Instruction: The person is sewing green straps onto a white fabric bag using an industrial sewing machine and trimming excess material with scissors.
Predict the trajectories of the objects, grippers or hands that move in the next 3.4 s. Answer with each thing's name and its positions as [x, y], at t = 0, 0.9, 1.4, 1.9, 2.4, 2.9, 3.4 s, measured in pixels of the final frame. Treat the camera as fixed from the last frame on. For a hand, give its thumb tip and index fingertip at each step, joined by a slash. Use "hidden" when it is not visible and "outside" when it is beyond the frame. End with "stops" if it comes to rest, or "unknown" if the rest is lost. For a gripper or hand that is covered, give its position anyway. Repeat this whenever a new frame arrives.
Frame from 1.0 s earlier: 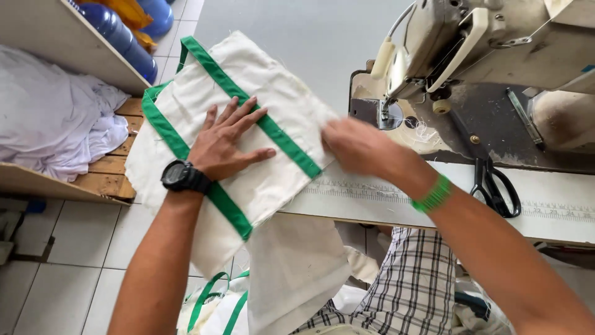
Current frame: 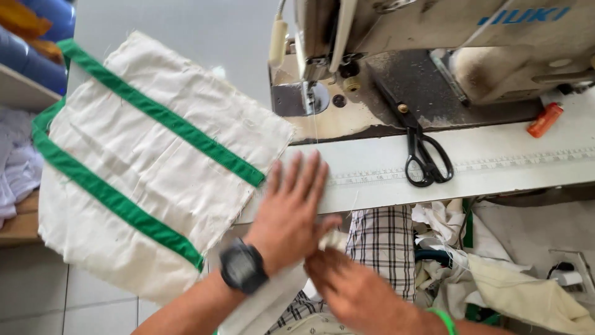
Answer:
white fabric bag with green straps: [160, 163] [156, 172] [83, 161] [172, 159] [174, 134] [183, 146] [183, 146]
left hand: [338, 217]/[327, 166] [27, 231]/[26, 238] [145, 49]/[136, 45] [238, 104]/[235, 81] [281, 86]/[268, 42] [260, 165]/[247, 109] [254, 170]/[231, 122]
right hand: [329, 279]/[305, 260] [221, 232]/[201, 227] [192, 260]/[201, 274] [273, 239]/[276, 209] [288, 192]/[287, 169] [274, 246]/[274, 182] [384, 289]/[384, 273]

